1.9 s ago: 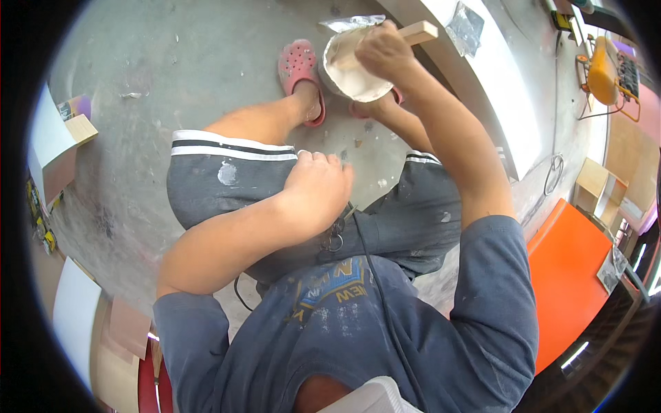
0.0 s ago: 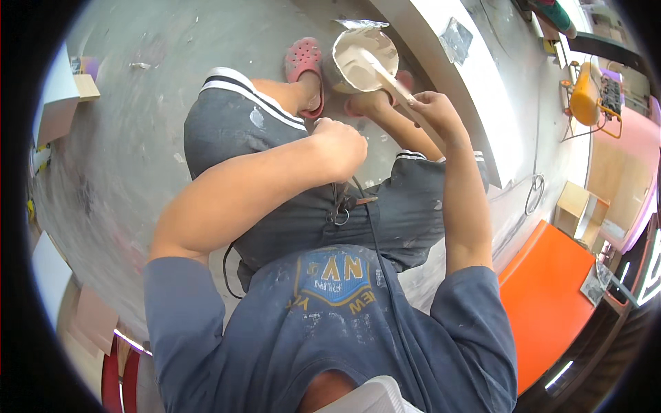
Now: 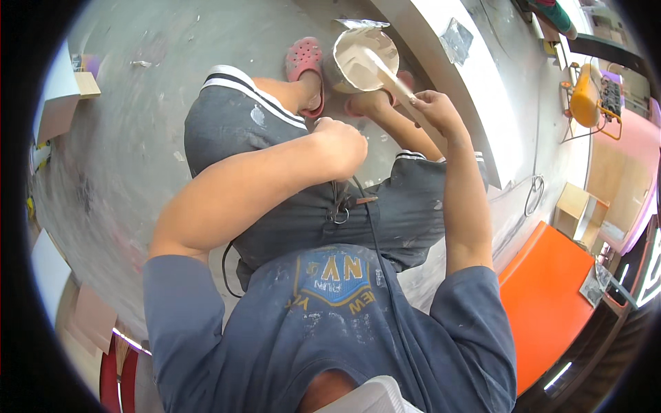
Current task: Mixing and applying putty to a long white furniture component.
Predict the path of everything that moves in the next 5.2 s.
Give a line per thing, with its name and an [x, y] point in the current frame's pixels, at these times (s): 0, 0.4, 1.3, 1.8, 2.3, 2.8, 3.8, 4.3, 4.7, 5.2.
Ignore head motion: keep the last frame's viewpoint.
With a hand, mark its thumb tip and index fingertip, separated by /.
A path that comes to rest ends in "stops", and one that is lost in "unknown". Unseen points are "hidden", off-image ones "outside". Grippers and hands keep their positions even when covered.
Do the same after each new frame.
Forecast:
wooden stirring stick: [407, 96] [405, 92] [408, 56] [403, 55] [399, 57] [412, 36] [403, 89] [402, 99] [400, 88] [399, 48]
left hand: [344, 166]/[345, 148] [341, 165]/[341, 146] [335, 169]/[340, 155] [339, 171]/[345, 152] [331, 165]/[341, 143] [336, 172]/[345, 151] [321, 168]/[329, 151] [321, 160]/[323, 141] stops
right hand: [411, 103]/[413, 106] [406, 101]/[413, 94] [408, 56]/[415, 58] [405, 52]/[414, 56] [387, 60]/[391, 54] [403, 38]/[410, 36] [394, 101]/[406, 88] [406, 110]/[417, 111] [416, 103]/[420, 96] [396, 50]/[399, 53]

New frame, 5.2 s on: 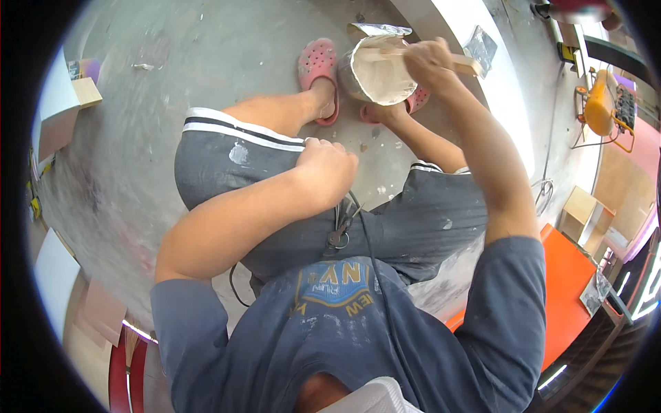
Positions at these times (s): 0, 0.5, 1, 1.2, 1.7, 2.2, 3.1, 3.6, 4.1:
wooden stirring stick: [418, 58] [439, 54] [437, 83] [412, 94] [425, 86] [432, 62] [398, 36] [405, 45] [395, 45]
left hand: [335, 179]/[337, 162] [332, 200]/[338, 169] [327, 200]/[337, 166] [334, 200]/[344, 166] [331, 201]/[344, 168] [332, 201]/[345, 168] [408, 47]/[405, 33] [409, 50]/[408, 49] [375, 26]/[374, 25]
right hand: [415, 59]/[418, 63] [426, 54]/[427, 61] [462, 95]/[453, 86] [417, 114]/[421, 104] [437, 93]/[430, 92] [440, 86]/[443, 80] [411, 6]/[409, 13] [418, 24]/[420, 31] [410, 5]/[407, 15]

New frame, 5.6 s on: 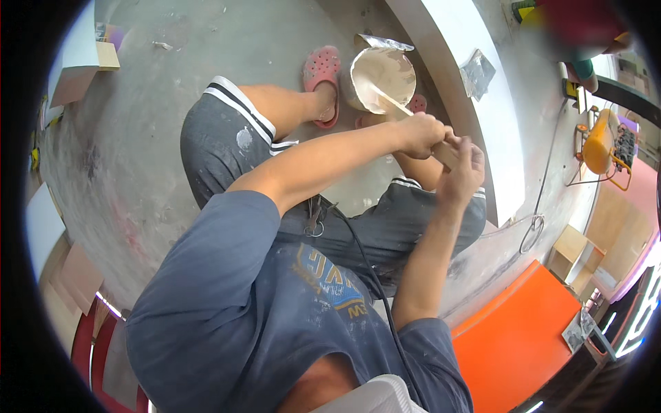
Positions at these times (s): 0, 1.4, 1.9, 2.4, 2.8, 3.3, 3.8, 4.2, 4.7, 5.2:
wooden stirring stick: [415, 122] [399, 122] [401, 130] [414, 113] [412, 79] [419, 97] [397, 123] [401, 128] [413, 121] [418, 87]
left hand: [432, 144]/[445, 139] [411, 141]/[412, 137] [406, 133]/[404, 132] [422, 116]/[422, 121] [403, 72]/[410, 79] [416, 81]/[428, 90] [404, 116]/[407, 119] [406, 122]/[407, 119] [421, 126]/[417, 124] [411, 83]/[422, 85]
right hand: [470, 140]/[464, 145] [407, 154]/[417, 161] [414, 161]/[415, 153] [411, 150]/[431, 129] [419, 93]/[421, 81] [441, 111]/[433, 104] [408, 154]/[403, 150] [413, 160]/[415, 151] [421, 167]/[433, 156] [423, 103]/[425, 89]

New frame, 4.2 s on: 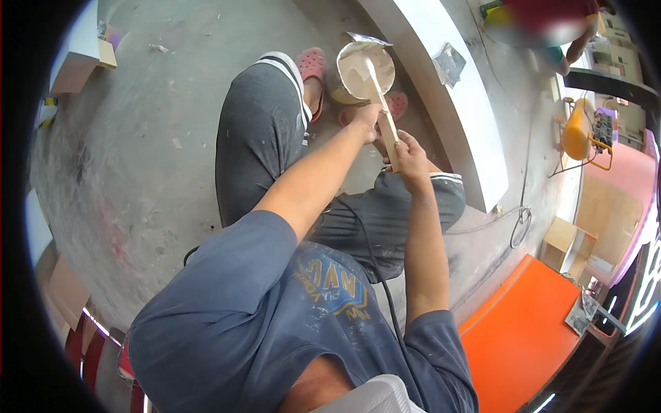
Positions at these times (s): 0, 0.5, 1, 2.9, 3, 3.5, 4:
wooden stirring stick: [383, 116] [393, 108] [396, 77] [382, 107] [389, 99] [383, 51] [394, 105]
left hand: [387, 112]/[388, 109] [401, 112]/[398, 113] [390, 75]/[400, 76] [394, 101]/[392, 103] [398, 100]/[394, 102] [373, 47]/[383, 44] [407, 101]/[405, 105]
right hand: [397, 143]/[397, 136] [404, 148]/[415, 138] [401, 89]/[403, 78] [394, 128]/[399, 129] [390, 120]/[402, 117] [386, 55]/[388, 55] [410, 122]/[424, 121]

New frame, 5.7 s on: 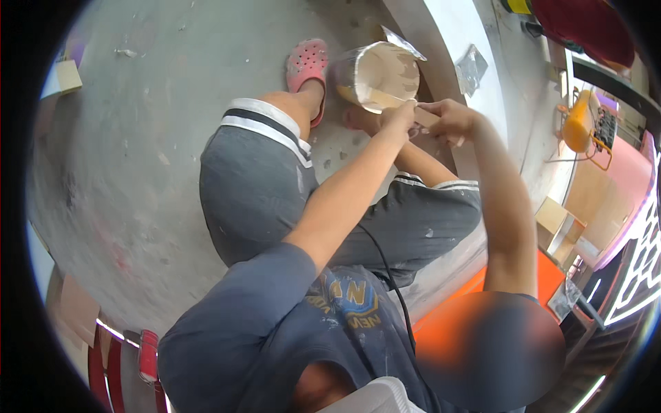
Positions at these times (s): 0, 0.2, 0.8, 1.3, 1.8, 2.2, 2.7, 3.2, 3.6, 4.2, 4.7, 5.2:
wooden stirring stick: [411, 112] [401, 118] [395, 121] [414, 117] [416, 78] [423, 110] [424, 102] [419, 86] [420, 135] [416, 128] [423, 99] [425, 91]
left hand: [419, 100]/[415, 106] [404, 105]/[400, 108] [410, 112]/[403, 112] [413, 101]/[415, 104] [413, 66]/[417, 68] [441, 102]/[441, 105] [428, 88]/[435, 90] [419, 74]/[424, 76] [445, 137]/[438, 144] [436, 140]/[425, 136] [421, 91]/[426, 96] [422, 81]/[429, 85]
right hand: [432, 132]/[413, 110] [411, 141]/[403, 128] [396, 169]/[417, 141] [420, 150]/[423, 147] [431, 85]/[434, 87] [452, 133]/[454, 133] [455, 118]/[455, 113] [435, 94]/[436, 93] [439, 169]/[449, 168] [429, 173]/[438, 158] [432, 118]/[431, 102] [440, 101]/[437, 94]

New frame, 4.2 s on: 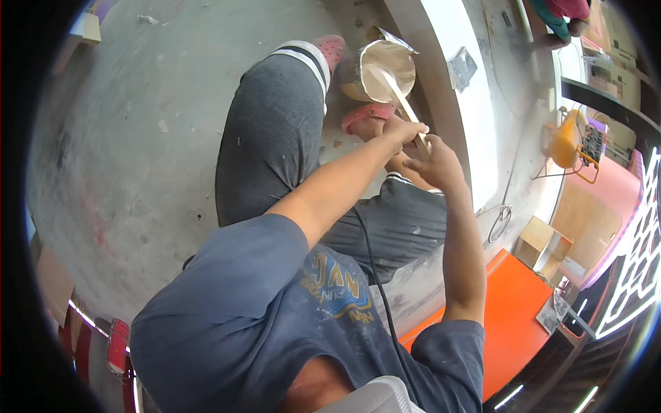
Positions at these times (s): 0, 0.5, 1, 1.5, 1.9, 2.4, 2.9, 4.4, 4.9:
wooden stirring stick: [409, 116] [416, 89] [419, 83] [396, 114] [396, 126] [416, 113] [414, 96] [403, 108] [389, 115]
left hand: [427, 129]/[417, 128] [414, 83]/[419, 87] [416, 75]/[422, 80] [403, 114]/[394, 117] [400, 118]/[397, 117] [418, 111]/[414, 110] [417, 91]/[423, 94] [413, 105]/[413, 111] [392, 99]/[382, 103]
right hand: [420, 155]/[429, 144] [424, 105]/[423, 92] [432, 91]/[430, 85] [398, 133]/[401, 132] [411, 151]/[400, 148] [420, 141]/[431, 137] [426, 103]/[429, 102] [409, 130]/[417, 127] [399, 120]/[385, 125]

